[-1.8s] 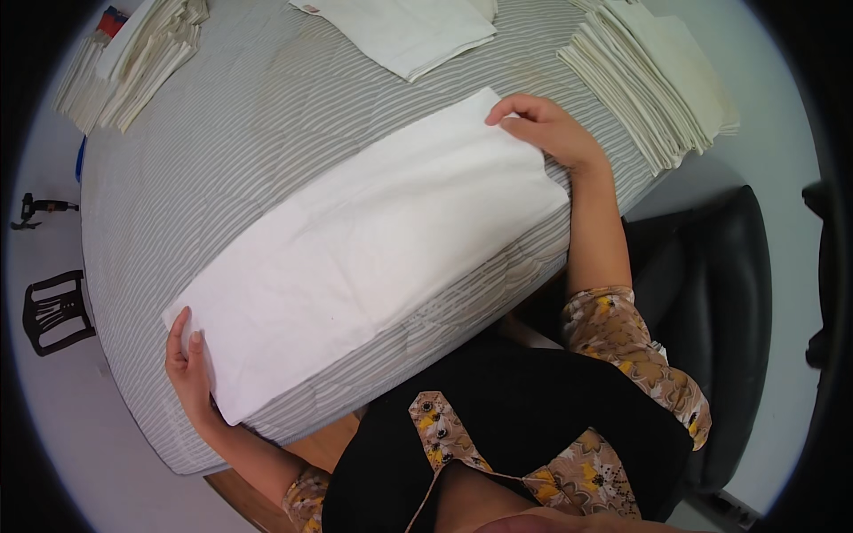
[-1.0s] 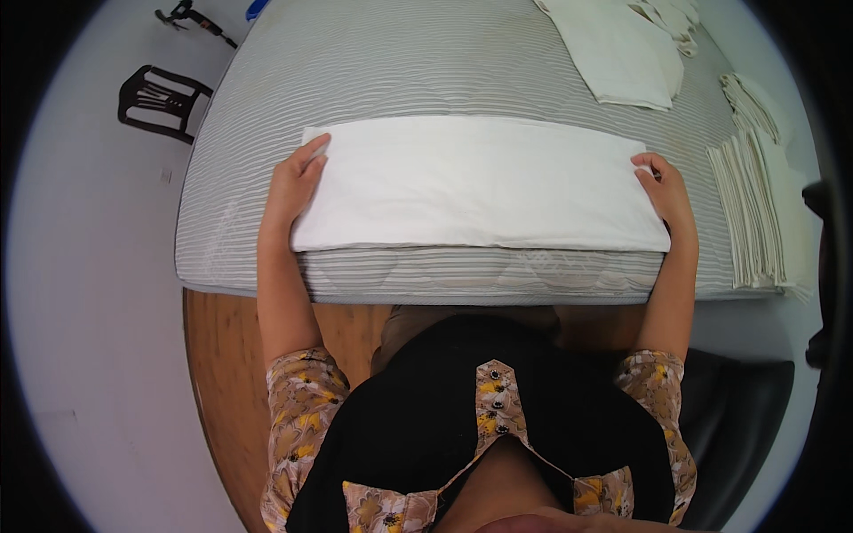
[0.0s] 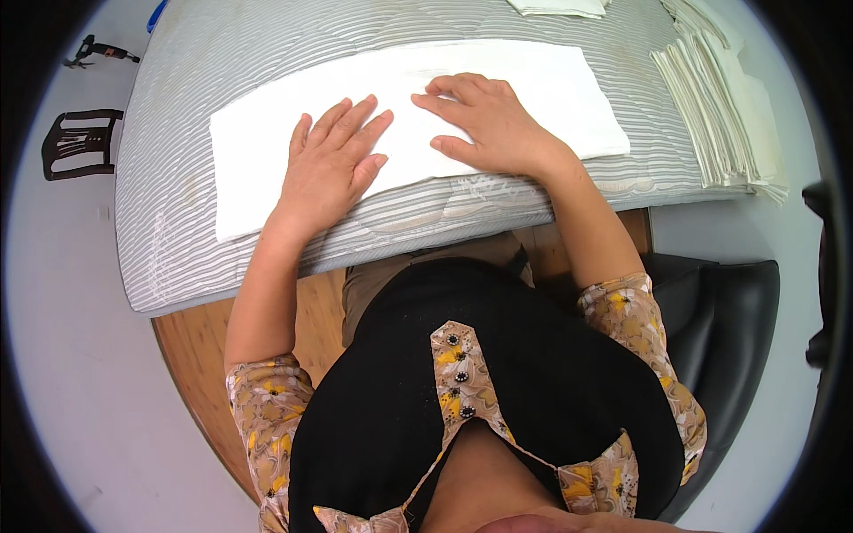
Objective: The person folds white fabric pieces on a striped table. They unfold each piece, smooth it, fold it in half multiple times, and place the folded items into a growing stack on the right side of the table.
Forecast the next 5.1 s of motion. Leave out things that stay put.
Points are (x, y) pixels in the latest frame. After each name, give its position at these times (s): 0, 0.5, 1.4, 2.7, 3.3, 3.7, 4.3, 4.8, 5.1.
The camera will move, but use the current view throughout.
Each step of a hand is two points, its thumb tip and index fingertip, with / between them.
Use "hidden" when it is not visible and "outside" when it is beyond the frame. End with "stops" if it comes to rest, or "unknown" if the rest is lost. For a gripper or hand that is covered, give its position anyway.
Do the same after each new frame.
white fabric piece: (411, 117) (411, 117) (411, 117) (411, 114) (403, 115) (398, 120) (392, 125) (398, 108) (398, 108)
left hand: (378, 157)/(387, 116) (383, 168)/(376, 118) (397, 159)/(398, 105) (519, 53)/(515, 38) (519, 44)/(508, 45) (519, 43)/(502, 39) (522, 43)/(507, 38) (497, 82)/(494, 76) (427, 104)/(422, 84)
right hand: (437, 143)/(421, 98) (430, 160)/(411, 110) (597, 154)/(599, 141) (558, 149)/(569, 150) (554, 156)/(570, 155) (559, 153)/(577, 141) (559, 151)/(573, 160) (517, 152)/(524, 139) (510, 133)/(524, 124)

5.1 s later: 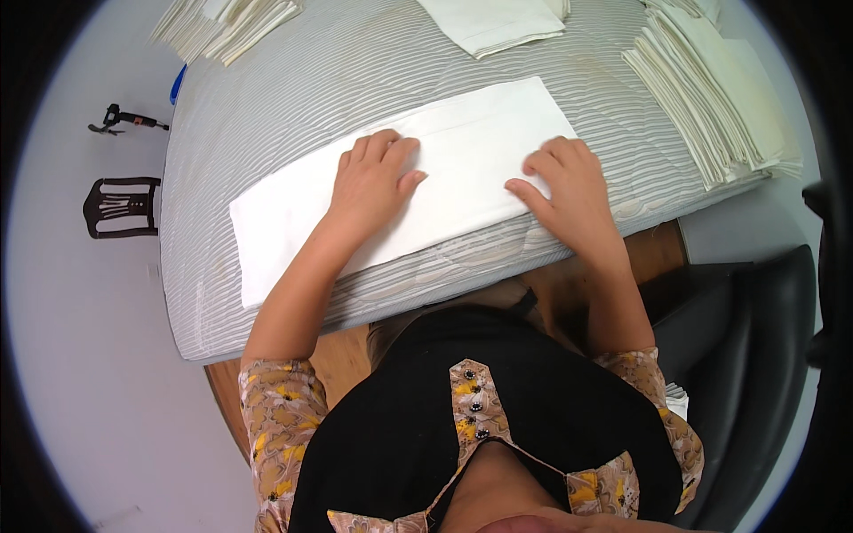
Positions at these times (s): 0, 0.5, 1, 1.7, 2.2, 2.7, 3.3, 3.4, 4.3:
white fabric piece: (426, 163) (426, 163) (426, 163) (364, 153) (355, 155) (321, 149) (357, 164) (380, 145) (451, 108)
left hand: (419, 170)/(412, 143) (368, 179)/(347, 147) (292, 200)/(273, 181) (271, 236)/(252, 244) (209, 209)/(214, 192) (187, 145)/(206, 97) (245, 90)/(262, 67) (336, 59)/(359, 42) (369, 80)/(371, 76)
right hand: (514, 187)/(532, 170) (411, 176)/(407, 122) (375, 179)/(368, 122) (390, 228)/(366, 181) (404, 236)/(391, 196) (372, 144)/(366, 111) (386, 113)/(384, 91) (458, 69)/(423, 69) (514, 67)/(495, 55)

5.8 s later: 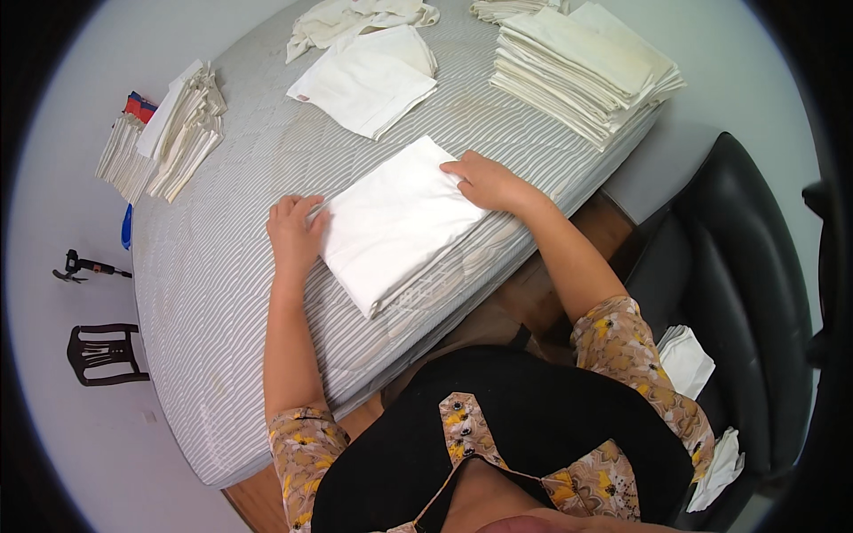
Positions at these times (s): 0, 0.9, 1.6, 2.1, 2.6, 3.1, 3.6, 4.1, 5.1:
white fabric piece: (400, 221) (403, 220) (403, 220) (404, 223) (407, 215) (471, 179) outside (584, 41) (585, 25)
left hand: (327, 215)/(318, 194) (417, 286)/(384, 225) (360, 244)/(324, 214) (392, 306)/(367, 265) (370, 312)/(377, 270) (369, 319)/(382, 275) (373, 317)/(383, 280) stops
right hand: (461, 183)/(444, 170) (410, 249)/(394, 213) (454, 198)/(455, 158) (432, 174)/(449, 149) (439, 169)/(441, 160) (489, 107)/(477, 106) outside (643, 40)/(632, 39) (643, 26)/(633, 26)

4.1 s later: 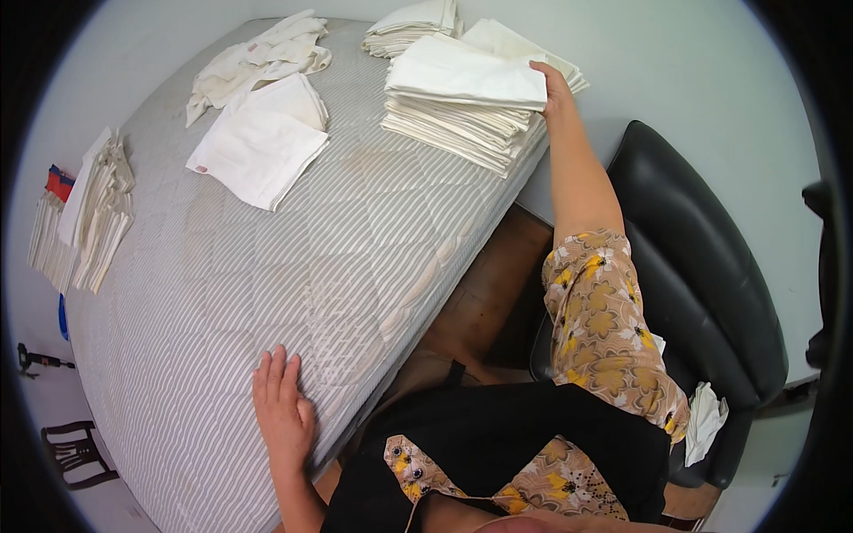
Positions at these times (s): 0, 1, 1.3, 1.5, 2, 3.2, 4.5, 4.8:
white fabric piece: (464, 75) (466, 58) (468, 61) (474, 64) (483, 63) stops
white fabric piece with red label: (257, 156) (257, 156) (257, 156) (257, 156) (257, 156) (259, 157) (210, 319) (276, 256)
left hand: (293, 398)/(293, 361) (293, 395)/(296, 364) (291, 393)/(295, 362) (292, 394)/(296, 362) (294, 394)/(297, 362) (310, 393)/(305, 361) (212, 338)/(196, 307) (257, 276)/(250, 230)
right hand: (528, 60)/(517, 61) (529, 46)/(519, 47) (529, 67)/(523, 66) (534, 70)/(529, 69) (492, 48)/(503, 28) (318, 141)/(321, 130) (277, 341)/(239, 311) (267, 326)/(244, 300)

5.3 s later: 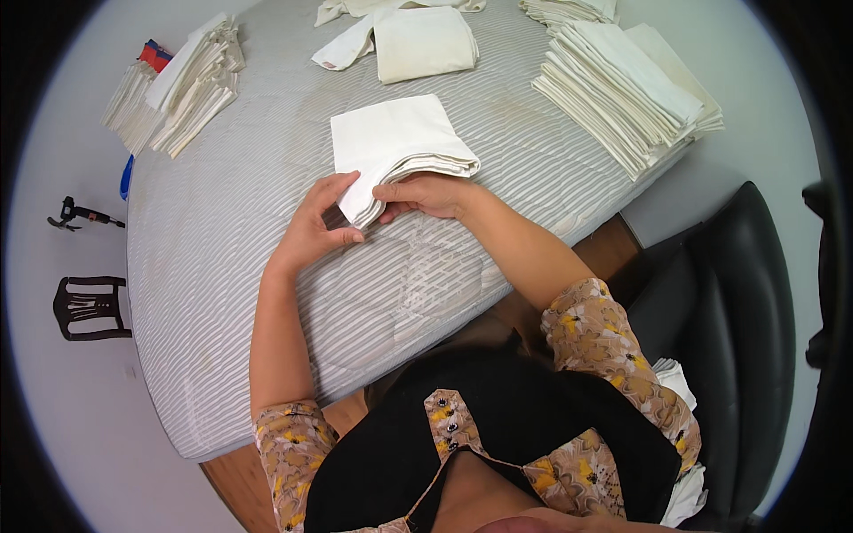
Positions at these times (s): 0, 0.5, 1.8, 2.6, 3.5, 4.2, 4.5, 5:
white fabric piece with red label: (397, 144) (386, 154) (341, 192) (336, 197) (327, 253) (346, 287) (355, 271) (349, 253)
left hand: (360, 225)/(358, 178) (338, 192)/(346, 179) (235, 221)/(230, 211) (121, 241)/(116, 219) (99, 297)/(98, 290) (148, 302)/(147, 299) (168, 294)/(157, 287) (177, 319)/(167, 303)
right hand: (373, 190)/(361, 192) (377, 205)/(367, 182) (451, 123)/(462, 111) (521, 34)/(517, 24) (551, 33)/(559, 30) (526, 96)/(524, 86) (535, 101)/(536, 95) (527, 78)/(529, 71)

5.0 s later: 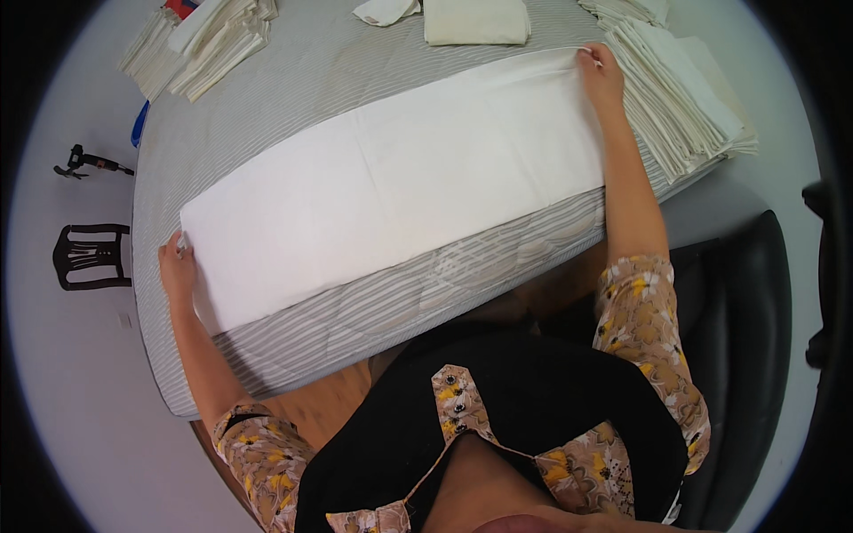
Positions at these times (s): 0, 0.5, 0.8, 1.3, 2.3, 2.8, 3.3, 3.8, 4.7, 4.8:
white fabric piece with red label: (386, 184) (441, 176) (410, 215) (385, 246) (314, 259) (312, 254) (311, 255) (285, 291) (271, 287) (273, 286)
left hand: (187, 244)/(179, 228) (295, 200)/(304, 156) (223, 315)/(221, 293) (197, 391)/(191, 368) (378, 283)/(369, 234) (377, 360)/(378, 292) (376, 374)/(400, 327) (307, 411)/(289, 370) (255, 434)/(251, 446) (255, 430)/(249, 441)
right hand: (581, 52)/(583, 46) (728, 204)/(739, 200) (715, 235)/(719, 228) (661, 204)/(662, 199) (416, 128)/(410, 121) (392, 94)/(371, 80) (396, 82)/(397, 70) (275, 75)/(279, 66) (145, 206)/(139, 189) (143, 202)/(139, 184)

